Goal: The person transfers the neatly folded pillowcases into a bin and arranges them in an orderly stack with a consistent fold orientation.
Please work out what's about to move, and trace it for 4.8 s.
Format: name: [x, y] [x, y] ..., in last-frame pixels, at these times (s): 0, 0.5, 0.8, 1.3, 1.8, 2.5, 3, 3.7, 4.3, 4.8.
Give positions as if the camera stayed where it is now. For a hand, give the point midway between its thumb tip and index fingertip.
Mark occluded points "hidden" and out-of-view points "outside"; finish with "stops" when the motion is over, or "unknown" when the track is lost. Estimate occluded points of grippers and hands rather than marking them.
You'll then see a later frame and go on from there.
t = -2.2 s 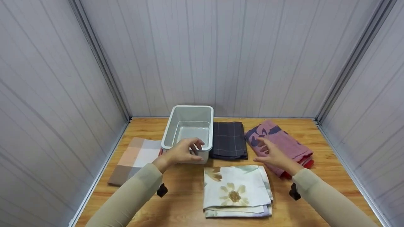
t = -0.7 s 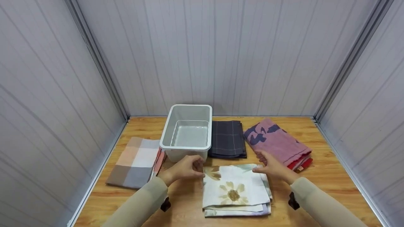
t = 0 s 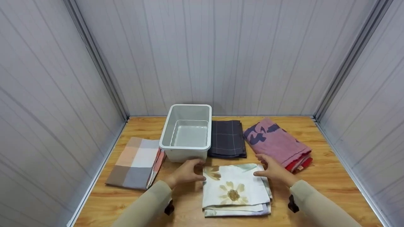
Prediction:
left hand: [203, 170] [206, 170] [207, 171] [208, 172] [208, 172] [209, 172] [208, 174] [213, 171] [215, 173] [222, 173]
right hand: [253, 163] [252, 165] [251, 167] [250, 168] [250, 169] [252, 172] [254, 171] [253, 169] [252, 168] [249, 166]

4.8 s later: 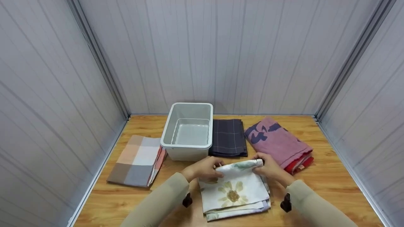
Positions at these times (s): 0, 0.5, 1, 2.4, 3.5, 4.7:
white floral pillowcase: [234, 189] [234, 188] [233, 188] [228, 178] [231, 167] [233, 156]
left hand: [223, 171] [225, 170] [223, 168] [219, 158] [215, 153] [212, 148]
right hand: [250, 165] [249, 165] [248, 163] [249, 170] [254, 161] [255, 140]

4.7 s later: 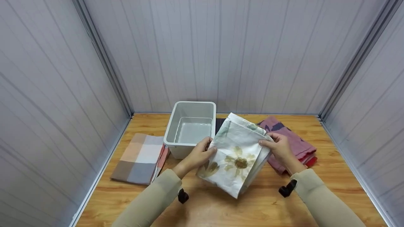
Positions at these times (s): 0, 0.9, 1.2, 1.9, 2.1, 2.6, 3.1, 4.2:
white floral pillowcase: [235, 155] [233, 155] [233, 153] [229, 148] [228, 147] [229, 152] [230, 151] [232, 142]
left hand: [215, 147] [217, 139] [219, 137] [214, 133] [213, 132] [216, 136] [215, 136] [212, 132]
right hand: [258, 140] [254, 138] [255, 136] [245, 146] [242, 148] [244, 147] [245, 143] [247, 135]

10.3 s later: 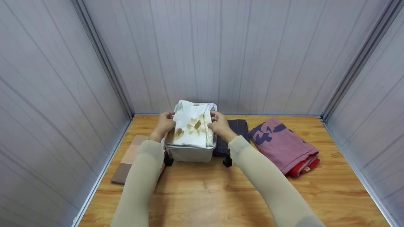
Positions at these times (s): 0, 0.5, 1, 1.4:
white floral pillowcase: [192, 124] [193, 133] stops
left hand: [172, 117] [170, 117] [174, 117] [181, 119]
right hand: [207, 117] [209, 118] [214, 119] [220, 119]

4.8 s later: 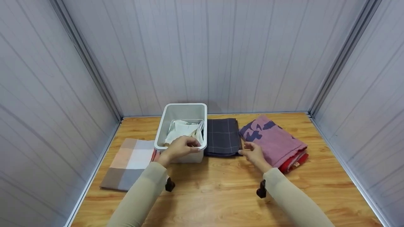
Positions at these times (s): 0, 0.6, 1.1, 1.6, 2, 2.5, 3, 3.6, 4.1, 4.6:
dark gray grid-patterned pillowcase: [223, 137] [223, 137] [223, 137] [223, 138] [223, 140] [223, 144] [225, 148] [226, 154] [227, 161] [228, 162]
right hand: [240, 146] [237, 145] [235, 143] [234, 145] [235, 147] [237, 152] [239, 157] [241, 163] [243, 170] [243, 172]

